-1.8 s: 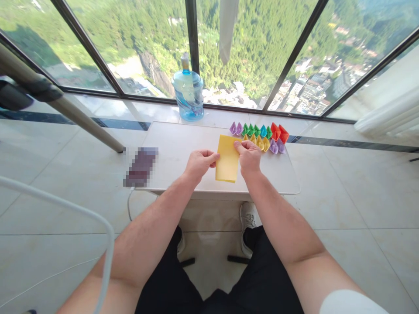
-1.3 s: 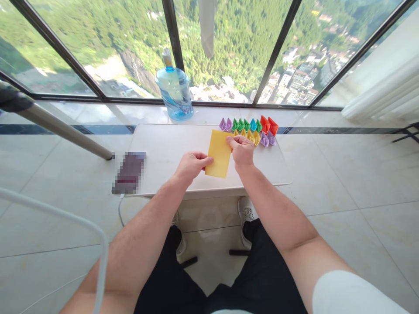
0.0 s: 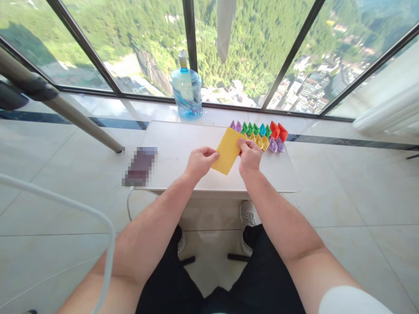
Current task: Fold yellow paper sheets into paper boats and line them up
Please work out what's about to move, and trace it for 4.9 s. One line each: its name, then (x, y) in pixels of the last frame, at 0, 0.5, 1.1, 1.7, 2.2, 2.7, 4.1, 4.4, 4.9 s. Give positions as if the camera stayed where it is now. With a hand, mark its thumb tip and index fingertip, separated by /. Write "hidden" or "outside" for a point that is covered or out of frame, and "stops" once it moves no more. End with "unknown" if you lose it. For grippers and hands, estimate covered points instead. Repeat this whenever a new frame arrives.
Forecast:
yellow paper sheet: (227, 151) (216, 162) (217, 160) (217, 168) (217, 166) (223, 170) stops
left hand: (221, 153)/(217, 154) (213, 156)/(213, 159) (203, 153)/(207, 157) (214, 158)/(214, 162) (208, 157)/(208, 161) (213, 162)/(215, 163) (218, 169)/(221, 166) stops
right hand: (240, 137)/(241, 145) (217, 156)/(216, 158) (228, 151)/(228, 155) (219, 159)/(219, 164) (224, 158)/(223, 161) (227, 161)/(227, 163) (228, 166)/(221, 166) (229, 168)/(220, 166) (228, 171)/(221, 169)

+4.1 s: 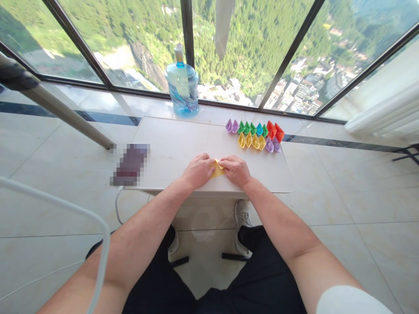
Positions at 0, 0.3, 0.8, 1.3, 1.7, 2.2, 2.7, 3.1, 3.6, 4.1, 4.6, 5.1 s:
left hand: (213, 168)/(216, 165) (213, 168)/(219, 162) (214, 168)/(219, 164) (214, 168)/(219, 164) (214, 168)/(219, 164) (213, 169)/(217, 163) (215, 171)/(220, 168) (217, 172)/(220, 168) (220, 175)/(223, 165) (221, 175)/(219, 169) (221, 175)/(220, 168) (211, 167)/(210, 166)
right hand: (224, 165)/(216, 166) (224, 168)/(216, 166) (224, 171)/(217, 169) (224, 170)/(216, 168) (223, 170)/(216, 169) (223, 170)/(217, 170) (224, 170)/(217, 169) (226, 167)/(220, 166) (222, 167)/(215, 162) (229, 159)/(223, 153) (231, 159)/(224, 153) (229, 159)/(226, 159)

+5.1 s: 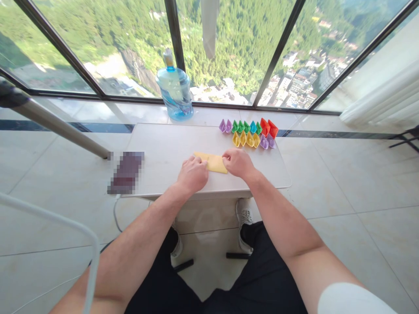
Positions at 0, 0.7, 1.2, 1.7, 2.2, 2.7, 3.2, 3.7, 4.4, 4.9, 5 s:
left hand: (207, 168)/(206, 168) (211, 172)/(211, 163) (211, 171)/(210, 158) (211, 174)/(209, 165) (210, 174)/(213, 171) (210, 174)/(214, 170) (209, 175)/(214, 166) (209, 175)/(215, 165) stops
right hand: (225, 159)/(222, 159) (222, 159)/(227, 152) (223, 161)/(226, 150) (226, 167)/(222, 146) (229, 162)/(223, 162) (223, 159)/(221, 160) (217, 156)/(218, 157) stops

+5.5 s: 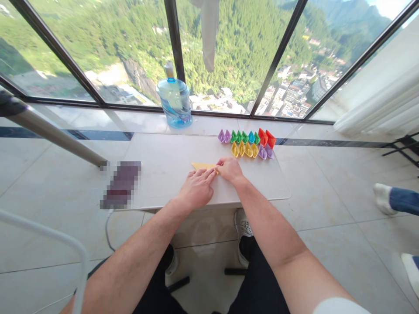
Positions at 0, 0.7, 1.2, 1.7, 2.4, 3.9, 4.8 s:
yellow paper sheet: (206, 167) (208, 167) (208, 168) (211, 170) (211, 171) (209, 180) (209, 180)
left hand: (210, 186)/(216, 172) (209, 186)/(217, 173) (207, 183)/(218, 174) (204, 182)/(214, 171) (203, 182)/(214, 171) (202, 177)/(202, 173) (201, 177)/(204, 173)
right hand: (217, 168)/(216, 168) (225, 166)/(226, 166) (221, 169)/(220, 170) (210, 179)/(221, 169) (224, 167)/(225, 163) (218, 175)/(214, 171) (217, 176)/(213, 173)

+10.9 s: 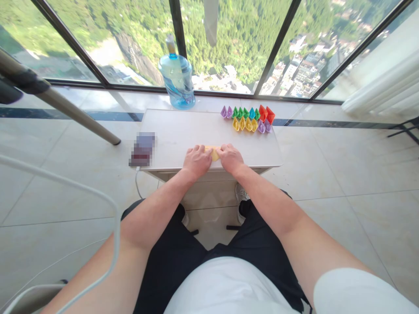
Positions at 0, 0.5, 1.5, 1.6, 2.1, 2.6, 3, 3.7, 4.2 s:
yellow paper sheet: (214, 154) (213, 153) (211, 145) (215, 147) (215, 150) stops
left hand: (212, 156)/(212, 151) (211, 158)/(203, 148) (184, 144)/(185, 141) (188, 144)/(189, 140) (211, 154)/(212, 159) (208, 150)/(209, 140) (204, 144)/(209, 144) (199, 144)/(204, 147) (205, 147)/(209, 145)
right hand: (220, 155)/(217, 153) (224, 155)/(223, 154) (216, 148)/(216, 154) (218, 144)/(218, 145) (225, 144)/(225, 142) (218, 146)/(216, 143) (216, 145)/(213, 144) (226, 143)/(223, 143) (218, 145)/(214, 146)

